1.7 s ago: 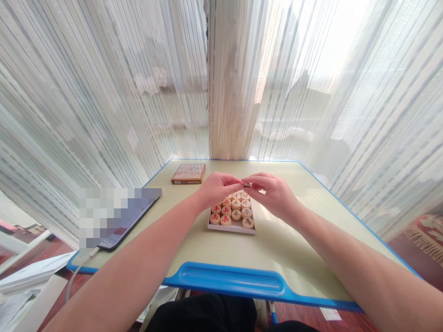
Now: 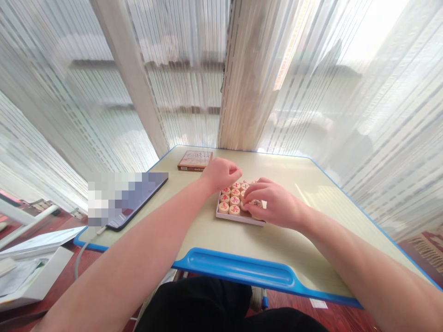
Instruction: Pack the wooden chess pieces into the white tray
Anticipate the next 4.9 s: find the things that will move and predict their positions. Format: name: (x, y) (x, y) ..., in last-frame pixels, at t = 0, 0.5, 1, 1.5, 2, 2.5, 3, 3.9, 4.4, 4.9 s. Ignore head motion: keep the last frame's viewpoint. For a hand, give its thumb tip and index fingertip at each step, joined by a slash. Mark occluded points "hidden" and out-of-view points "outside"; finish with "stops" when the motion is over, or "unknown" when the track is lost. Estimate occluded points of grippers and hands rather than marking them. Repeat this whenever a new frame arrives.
left hand: (240, 170)/(235, 180) (238, 171)/(229, 181) (237, 173)/(228, 183) (238, 173)/(228, 183) (237, 173)/(230, 183) (237, 174)/(228, 183) (240, 178)/(243, 183) (241, 175)/(239, 182) (241, 178)/(239, 183) (236, 179)/(239, 183)
right hand: (247, 204)/(247, 212) (254, 210)/(246, 219) (253, 211)/(245, 217) (251, 208)/(250, 219) (251, 209)/(244, 216) (260, 184)/(257, 190) (263, 187)/(261, 187) (250, 215)/(244, 217) (248, 217)/(242, 213) (256, 215)/(247, 209)

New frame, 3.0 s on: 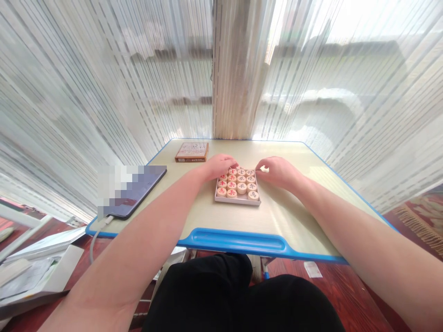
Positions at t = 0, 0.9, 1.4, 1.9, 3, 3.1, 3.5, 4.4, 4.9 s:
left hand: (236, 164)/(239, 169) (236, 162)/(235, 169) (236, 164)/(235, 169) (232, 166)/(235, 170) (231, 168)/(236, 169) (231, 168)/(236, 170) (231, 169)/(236, 170) (235, 162)/(236, 164) (241, 156)/(241, 167)
right hand: (258, 171)/(256, 172) (246, 195)/(241, 198) (244, 198)/(239, 195) (251, 195)/(243, 191) (253, 198)/(243, 204) (253, 198)/(244, 204) (248, 184)/(241, 186) (250, 171)/(250, 177) (252, 162)/(246, 161)

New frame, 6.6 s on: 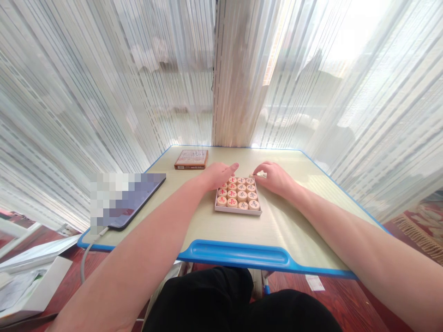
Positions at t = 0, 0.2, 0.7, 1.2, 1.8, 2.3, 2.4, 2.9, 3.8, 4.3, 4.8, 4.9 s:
round wooden chess piece: hidden hidden hidden hidden hidden (250, 171) (250, 170) (247, 170) (249, 172) (248, 173) (249, 187) (251, 194)
left hand: (239, 163)/(233, 177) (239, 163)/(233, 177) (240, 165)/(232, 179) (239, 166)/(230, 180) (242, 168)/(227, 182) (244, 167)/(241, 173) (245, 168)/(243, 172) (247, 171)/(244, 172) (246, 169)/(247, 167) (245, 171)/(246, 167) (245, 163)/(244, 165) (245, 163)/(244, 165)
right hand: (254, 175)/(253, 175) (256, 176)/(252, 170) (255, 177)/(254, 175) (260, 176)/(256, 176) (255, 177)/(252, 176) (250, 174)/(249, 167) (250, 175)/(250, 167) (249, 177)/(250, 168) (250, 178)/(249, 171) (249, 178)/(249, 171) (251, 190)/(247, 185) (251, 197)/(247, 193)

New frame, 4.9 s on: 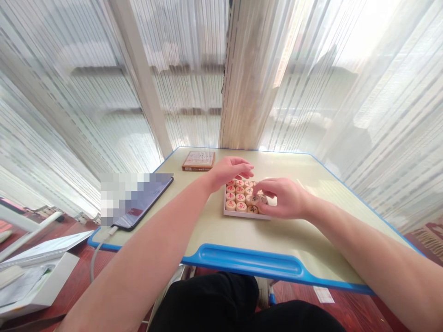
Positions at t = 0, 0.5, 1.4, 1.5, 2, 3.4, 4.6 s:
left hand: (255, 166)/(253, 169) (254, 166)/(252, 170) (254, 169)/(250, 172) (254, 169)/(250, 172) (251, 169)/(246, 173) (251, 172)/(246, 174) (249, 174)/(245, 176)
right hand: (261, 202)/(256, 198) (257, 210)/(259, 207) (260, 197)/(253, 198) (259, 195)/(252, 196) (252, 187)/(248, 189) (263, 190)/(258, 191) (262, 195)/(258, 197)

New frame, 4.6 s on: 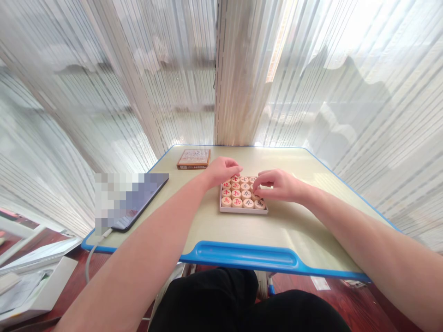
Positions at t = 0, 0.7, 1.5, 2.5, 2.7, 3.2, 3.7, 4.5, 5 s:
right hand: (258, 191)/(254, 193) (259, 194)/(259, 196) (257, 191)/(256, 194) (262, 194)/(256, 196) (262, 193)/(256, 195) (259, 195)/(257, 195) (260, 188)/(258, 191) (264, 199)/(259, 202) (265, 201)/(259, 203)

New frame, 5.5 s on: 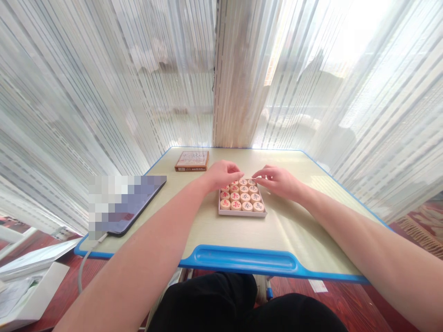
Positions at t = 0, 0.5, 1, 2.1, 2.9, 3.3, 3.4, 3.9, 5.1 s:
white tray of chess pieces: (241, 199) (241, 199) (241, 196) (240, 190) (239, 190) (239, 188) (240, 187) (243, 181) (243, 181)
brown printed box cover: (192, 160) (192, 160) (191, 159) (197, 160) (201, 161) (206, 162) (206, 163) (206, 167) (206, 170)
round wooden chess piece: (247, 206) (247, 206) (247, 206) (245, 198) (244, 197) (244, 195) (244, 194) (247, 186) (247, 186)
round wooden chess piece: (255, 196) (255, 196) (255, 196) (254, 191) (254, 191) (254, 189) (254, 188) (257, 183) (257, 184)
left hand: (244, 175)/(241, 177) (242, 172)/(239, 176) (217, 165)/(217, 163) (221, 167)/(220, 166) (219, 169)/(225, 164) (220, 170)/(230, 164) (220, 170)/(231, 164) (227, 171)/(232, 170) (228, 171)/(227, 170)
right hand: (258, 178)/(252, 178) (255, 179)/(251, 176) (255, 212)/(244, 170) (254, 209)/(244, 172) (253, 209)/(244, 174) (252, 207)/(244, 173) (252, 206)/(243, 173) (253, 196)/(249, 168) (254, 197)/(249, 170)

